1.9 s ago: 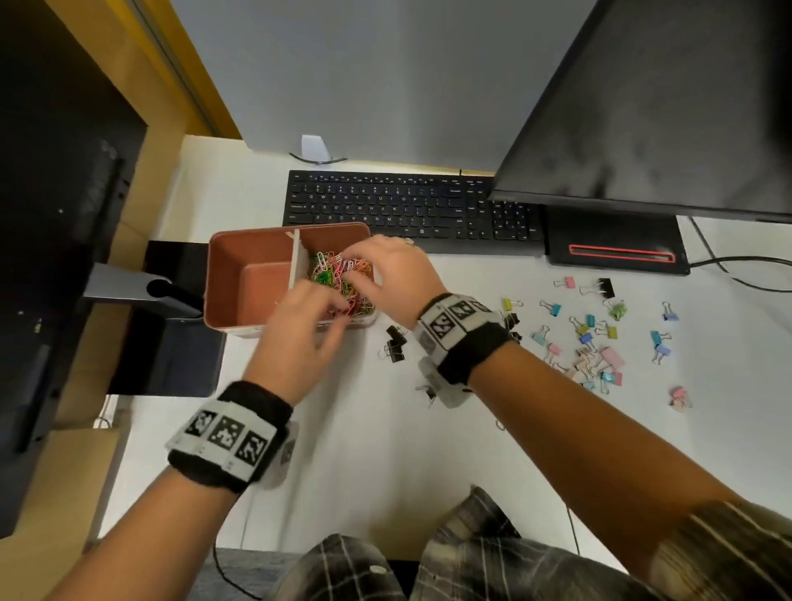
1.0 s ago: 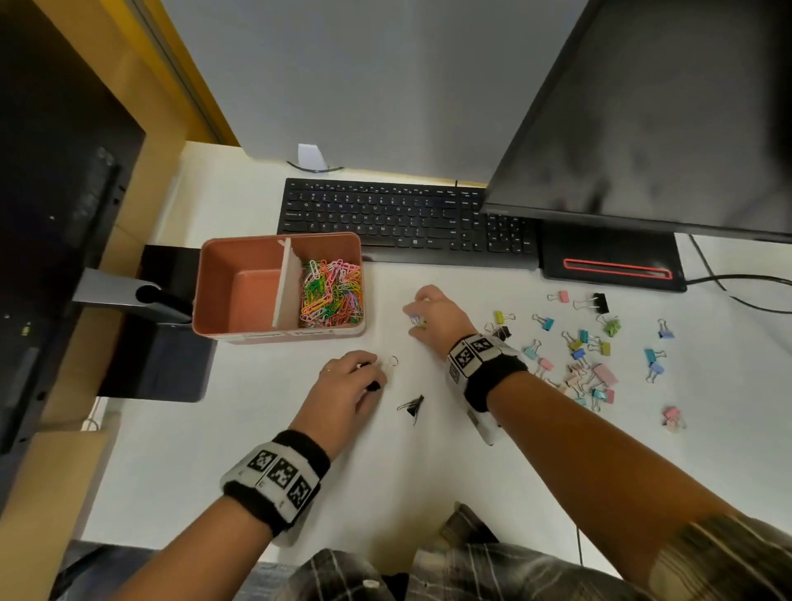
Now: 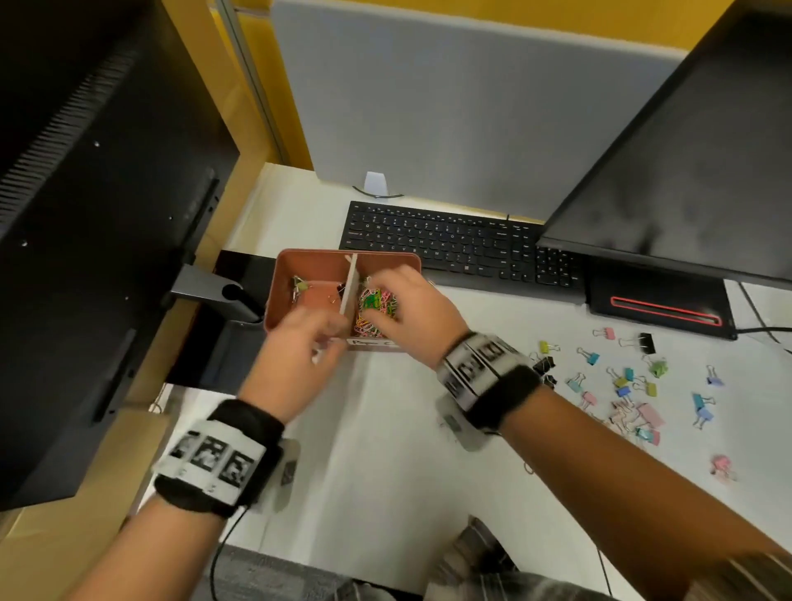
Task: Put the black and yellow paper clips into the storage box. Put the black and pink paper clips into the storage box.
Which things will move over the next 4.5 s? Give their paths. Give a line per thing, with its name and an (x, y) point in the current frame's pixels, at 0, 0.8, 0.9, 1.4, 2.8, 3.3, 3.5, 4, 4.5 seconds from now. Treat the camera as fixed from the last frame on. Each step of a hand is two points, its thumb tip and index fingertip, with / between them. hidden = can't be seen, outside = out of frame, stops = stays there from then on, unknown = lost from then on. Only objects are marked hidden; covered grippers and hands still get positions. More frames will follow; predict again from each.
black binder clip: hidden hidden hidden (562, 454) hidden (561, 455) (538, 429) (513, 402) (522, 387)
small black binder clip: hidden hidden hidden hidden hidden hidden hidden (559, 405) (554, 390)
left hand: (339, 342)/(349, 325) (455, 418)/(479, 384) (459, 405)/(477, 384) (578, 401)/(568, 361) (385, 315)/(397, 297) (575, 473)/(571, 417) (540, 445)/(545, 424) (514, 415)/(523, 403) (515, 402)/(524, 387)
right hand: (362, 312)/(366, 290) (512, 406)/(505, 396) (514, 408)/(507, 400) (617, 383)/(614, 376) (456, 342)/(449, 322) (575, 444)/(587, 379) (555, 426)/(552, 382) (558, 409)/(548, 401) (553, 394)/(542, 383)

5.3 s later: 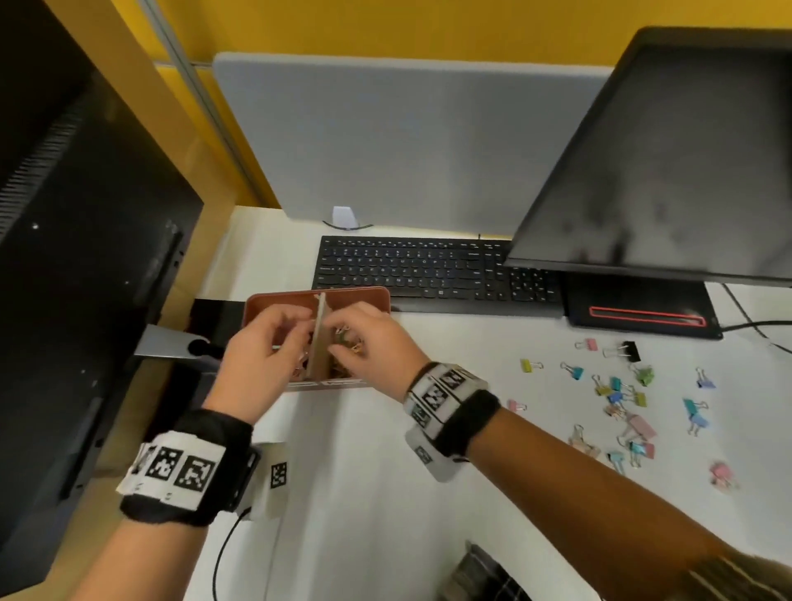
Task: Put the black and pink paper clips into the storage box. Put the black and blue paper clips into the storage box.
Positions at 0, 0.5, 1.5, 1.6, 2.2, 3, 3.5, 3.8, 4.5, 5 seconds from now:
yellow binder clip: (526, 366) (521, 376) (510, 396) (509, 400) (529, 348) (281, 330) hidden hidden hidden hidden
large black binder clip: (630, 352) (630, 352) (559, 381) (562, 381) (592, 366) (307, 317) hidden hidden hidden hidden
bunch of teal and pink binder clips: hidden hidden hidden hidden hidden (639, 448) (639, 448) (639, 448) (639, 448) (609, 429)
left hand: (303, 324)/(311, 314) (524, 426)/(540, 357) (517, 401)/(520, 391) (515, 406)/(520, 397) (537, 352)/(538, 351) (279, 321)/(282, 326) (350, 343)/(359, 351) (537, 441)/(541, 408) (552, 454)/(569, 437) (582, 450)/(594, 431)
right hand: (330, 350)/(321, 326) (611, 394)/(646, 352) (562, 390)/(553, 370) (565, 389)/(555, 369) (599, 375)/(589, 355) (308, 333)/(291, 308) (398, 375)/(391, 355) (614, 508)/(617, 458) (647, 489)/(644, 433) (610, 447)/(601, 401)

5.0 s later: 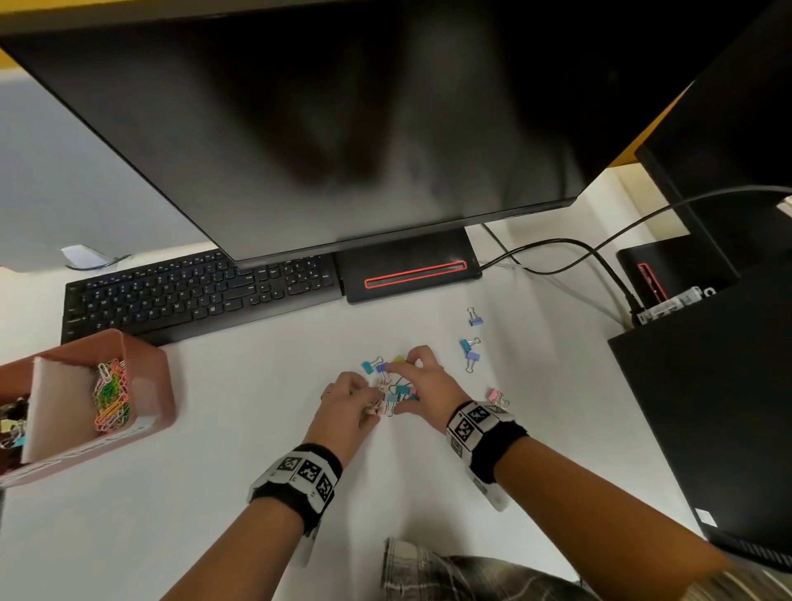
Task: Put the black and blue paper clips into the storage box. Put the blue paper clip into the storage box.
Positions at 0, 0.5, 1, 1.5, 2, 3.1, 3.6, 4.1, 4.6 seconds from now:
bunch of pastel binder clips: (375, 404) (350, 411) (181, 428) hidden hidden hidden hidden hidden hidden
bunch of teal and pink binder clips: (402, 390) (406, 395) (316, 374) outside hidden hidden hidden hidden hidden
teal and blue binder clips: (469, 352) (469, 352) (469, 352) (469, 352) (469, 352) (469, 352) (475, 354) (469, 355) (431, 386)
teal binder clip: (369, 367) (369, 367) (369, 367) (369, 367) (369, 367) (369, 367) (362, 370) (362, 373) (336, 394)
left hand: (374, 421)/(383, 399) (351, 416)/(358, 412) (206, 425)/(208, 415) outside (199, 414)/(206, 384) (380, 415)/(386, 410) (369, 376)/(374, 370) (367, 377)/(372, 366) (344, 398)/(349, 395)
right hand: (396, 409)/(384, 369) (397, 400)/(390, 395) (305, 386)/(291, 384) outside (260, 400)/(259, 369) (475, 403)/(473, 387) (474, 371)/(469, 353) (466, 371)/(463, 354) (426, 388)/(420, 383)

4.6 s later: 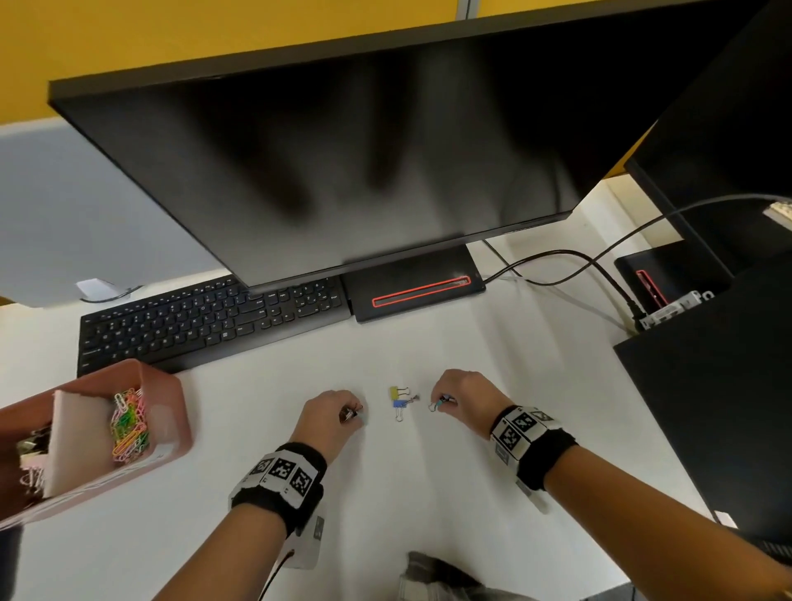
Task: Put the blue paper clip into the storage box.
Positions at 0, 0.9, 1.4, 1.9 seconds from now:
teal and blue binder clips: (443, 400) outside hidden hidden
left hand: (359, 417)/(363, 413) outside (326, 428)/(331, 390) (381, 406)/(397, 397)
right hand: (439, 402)/(432, 397) outside (410, 426)/(407, 396) (425, 409)/(422, 409)

